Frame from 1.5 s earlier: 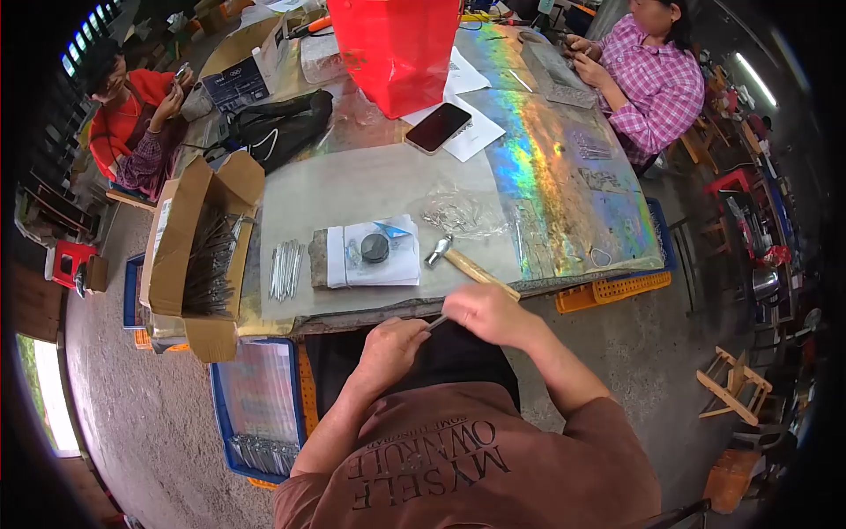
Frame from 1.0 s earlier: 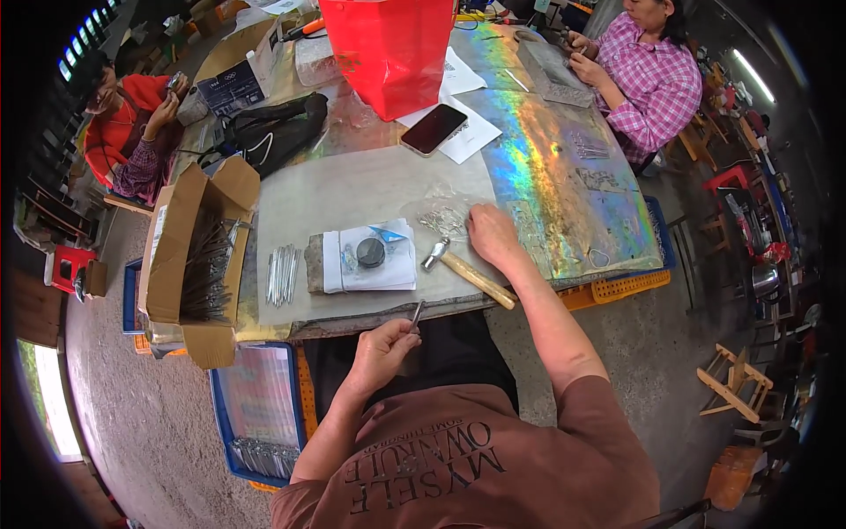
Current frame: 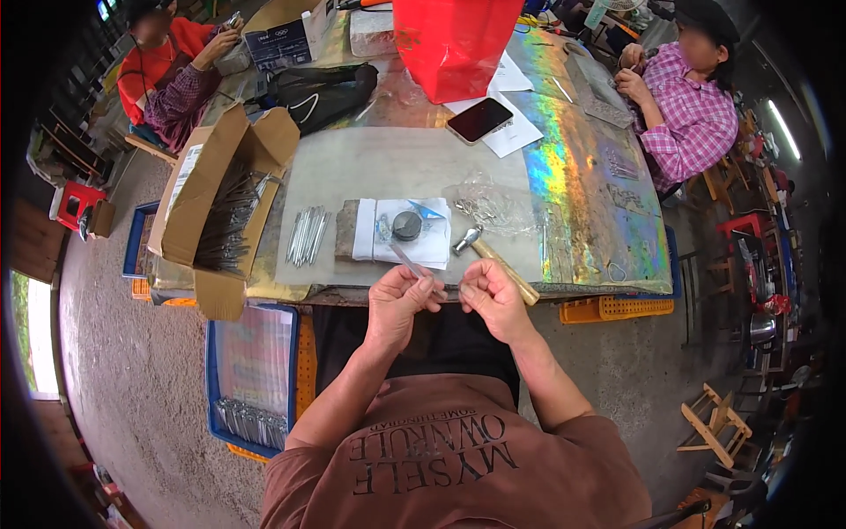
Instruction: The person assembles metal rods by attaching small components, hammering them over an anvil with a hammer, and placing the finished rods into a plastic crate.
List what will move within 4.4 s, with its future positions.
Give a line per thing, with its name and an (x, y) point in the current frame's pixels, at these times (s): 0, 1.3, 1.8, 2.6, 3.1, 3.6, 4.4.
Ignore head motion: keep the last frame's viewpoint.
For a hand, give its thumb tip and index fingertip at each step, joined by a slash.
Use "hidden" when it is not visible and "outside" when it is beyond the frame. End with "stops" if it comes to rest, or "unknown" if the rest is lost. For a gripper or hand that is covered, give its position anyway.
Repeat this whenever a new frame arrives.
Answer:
ball-peen hammer with wooden handle: (489, 258) (487, 256) (488, 262) (468, 217) (452, 186) (473, 198) (487, 257)
thin metal rod: (411, 264) (364, 226) (376, 207) (405, 208) (409, 208) (408, 209) (342, 212)
left hand: (429, 280)/(431, 274) (386, 231)/(388, 228) (391, 211)/(392, 210) (405, 217)/(404, 212) (408, 216)/(405, 213) (408, 219)/(404, 215) (353, 228)/(348, 223)
right hand: (466, 286)/(467, 275) (509, 279)/(518, 268) (501, 282)/(501, 283) (493, 257)/(494, 212) (493, 234)/(479, 176) (502, 246)/(497, 190) (505, 274)/(496, 268)

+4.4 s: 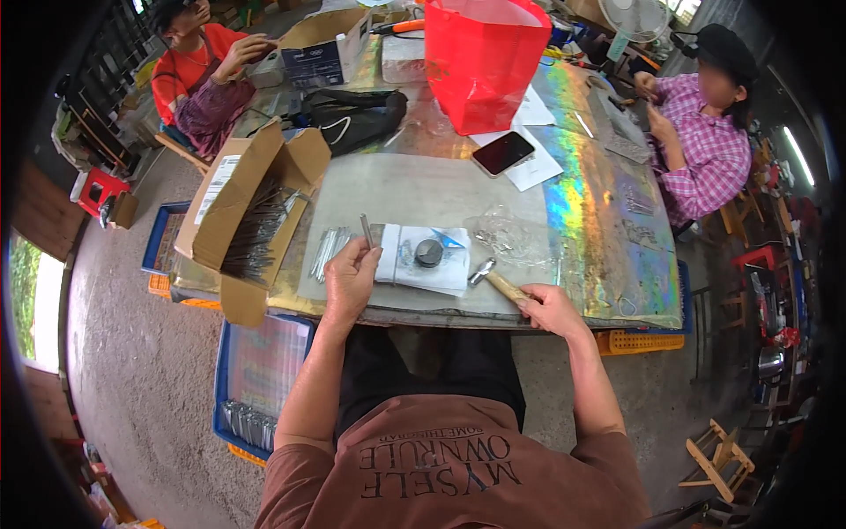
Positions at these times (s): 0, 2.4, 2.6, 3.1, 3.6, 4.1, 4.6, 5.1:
thin metal rod: hidden hidden (387, 277) (448, 314) (452, 314) (435, 310) (434, 312) (433, 291)
left hand: (377, 250)/(373, 245) (307, 258)/(309, 248) (365, 298)/(363, 293) (434, 329)/(431, 308) (461, 322)/(466, 307) (449, 317)/(454, 313) (448, 321)/(451, 314) (450, 301)/(455, 297)
right hand: (520, 304)/(511, 298) (534, 299)/(532, 293) (508, 304)/(505, 293) (477, 313)/(471, 312) (479, 319)/(471, 321) (521, 250)/(521, 250) (515, 249)/(520, 250) (492, 302)/(487, 295)

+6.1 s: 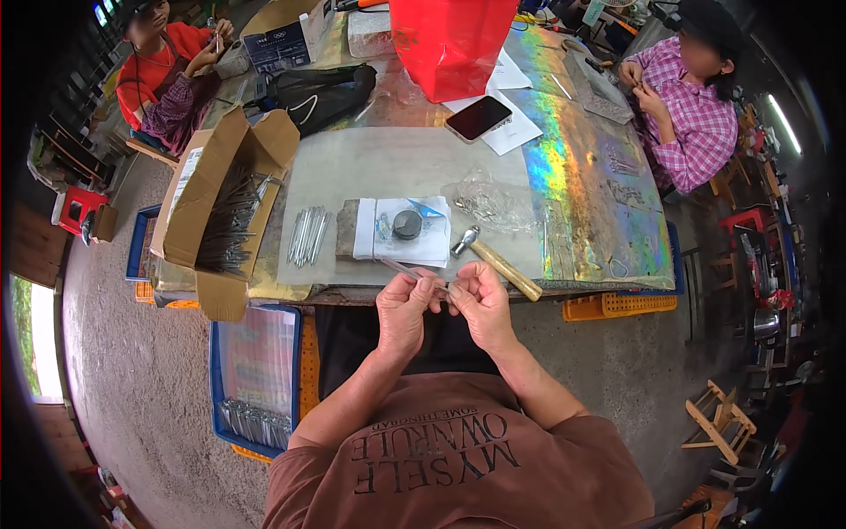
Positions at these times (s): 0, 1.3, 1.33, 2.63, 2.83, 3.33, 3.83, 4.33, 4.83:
ball-peen hammer with wooden handle: (493, 261) (493, 272) (494, 273) (486, 166) (468, 201) (498, 259) stops
thin metal rod: (408, 272) (377, 209) (378, 210) (411, 210) (410, 210) (382, 199) hidden hidden hidden
left hand: (426, 279)/(434, 276) (390, 211)/(393, 211) (390, 212)/(393, 211) (409, 218)/(406, 215) (410, 218)/(408, 214) (388, 214)/(384, 211) (298, 242)/(290, 245) (317, 235)/(301, 232) (325, 232)/(309, 218)
right hand: (453, 286)/(459, 276) (503, 290)/(496, 281) (504, 292)/(497, 282) (512, 231)/(515, 172) (502, 246)/(492, 196) (517, 275)/(504, 257) (512, 270)/(515, 258) stops

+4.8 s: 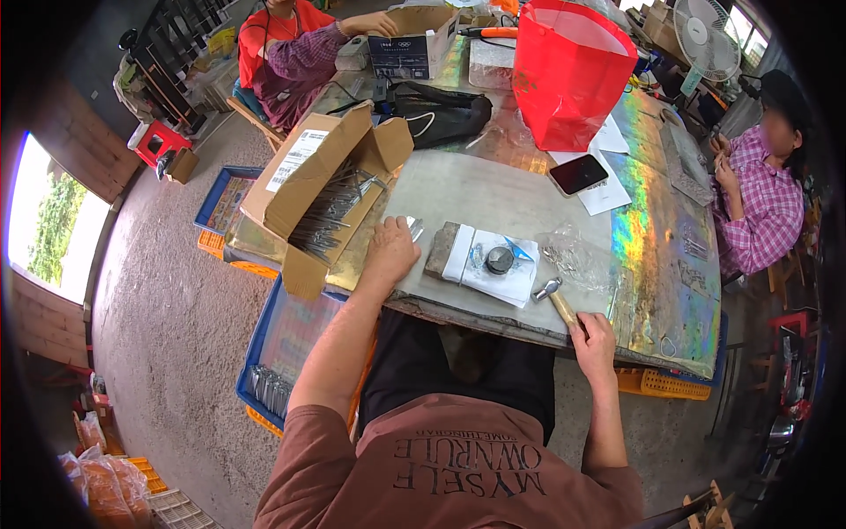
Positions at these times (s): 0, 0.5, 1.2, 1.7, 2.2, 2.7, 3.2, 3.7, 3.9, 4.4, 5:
ball-peen hammer with wooden handle: (563, 308) (563, 309) (563, 309) (565, 309) (565, 309) (566, 307) (568, 307) (579, 305) (583, 300) (591, 298) (600, 296)
bunch of silver metal rods: (410, 231) (416, 225) (396, 197) (400, 226) (405, 235) (395, 231) (376, 236) (321, 341) (298, 363) (246, 384) (260, 380)
left hand: (413, 243)/(401, 225) (406, 236)/(402, 221) (409, 212)/(399, 184) (417, 228)/(400, 204) (427, 234)/(420, 227) (418, 228)/(412, 225) (401, 220)/(395, 220) (354, 326)/(352, 323) (328, 353)/(324, 352) (259, 379)/(257, 381) (269, 379)/(264, 376)
right hand: (576, 326)/(581, 315) (575, 326)/(581, 314) (575, 326)/(581, 315) (576, 325)/(582, 314) (576, 325)/(581, 315) (577, 325)/(582, 314) (579, 324)/(585, 313) (590, 318)/(594, 308) (595, 315)/(598, 305) (601, 310)/(604, 300) (608, 308)/(613, 298)

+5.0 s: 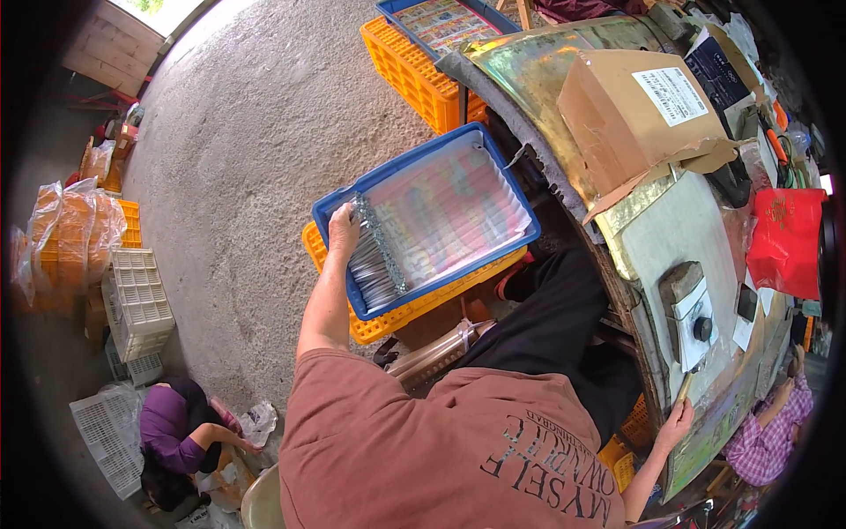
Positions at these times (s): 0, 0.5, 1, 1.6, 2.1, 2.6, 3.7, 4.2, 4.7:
left hand: (358, 214)/(354, 207) (362, 225)/(353, 211) (364, 227)/(349, 207) (373, 225)/(365, 203) (381, 231)/(370, 211) (372, 232)/(351, 217) (621, 220)/(629, 212) (604, 122)/(597, 114) (616, 139)/(617, 137)

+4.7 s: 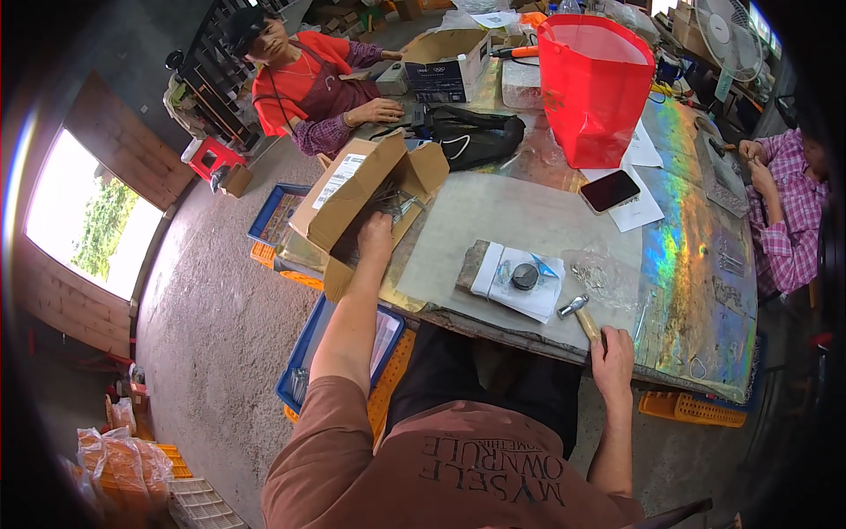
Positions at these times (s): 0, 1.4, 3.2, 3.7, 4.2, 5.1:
thin metal rod: hidden (516, 335) (505, 322) (509, 320) (509, 323) (497, 255)
left hand: (386, 225)/(388, 222) (512, 331)/(519, 322) (513, 326)/(519, 327) (516, 323)/(523, 322) (519, 330)/(523, 327) (509, 257)/(512, 259)
right hand: (598, 342)/(605, 330) (534, 350)/(534, 351) (589, 314)/(589, 310) (541, 348)/(544, 340) (538, 346)/(547, 339) (594, 351)/(604, 344)

